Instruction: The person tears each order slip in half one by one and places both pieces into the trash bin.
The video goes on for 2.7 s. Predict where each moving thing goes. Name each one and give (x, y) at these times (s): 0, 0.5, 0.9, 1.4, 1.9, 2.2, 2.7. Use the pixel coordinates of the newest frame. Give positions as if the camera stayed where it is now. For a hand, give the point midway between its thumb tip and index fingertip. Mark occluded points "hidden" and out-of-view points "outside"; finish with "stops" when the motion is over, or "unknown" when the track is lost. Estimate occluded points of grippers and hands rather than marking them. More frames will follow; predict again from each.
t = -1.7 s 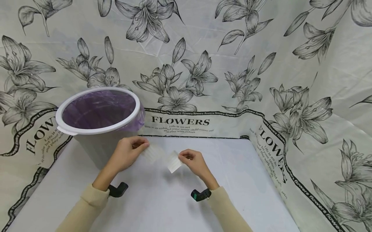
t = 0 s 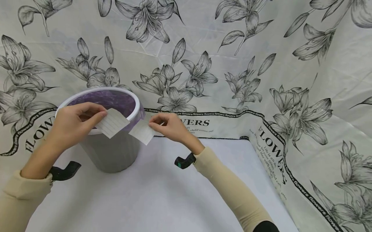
larger white paper slip half: (112, 123) (98, 118) (86, 108) (82, 102) (83, 102) (88, 103) (93, 101)
smaller white paper slip half: (142, 131) (131, 118) (119, 106) (118, 105) (120, 108) (121, 110) (121, 111)
left hand: (112, 114) (98, 109) (85, 100) (80, 93) (82, 92) (91, 91) (96, 90)
right hand: (156, 124) (143, 110) (130, 99) (128, 99) (130, 100) stops

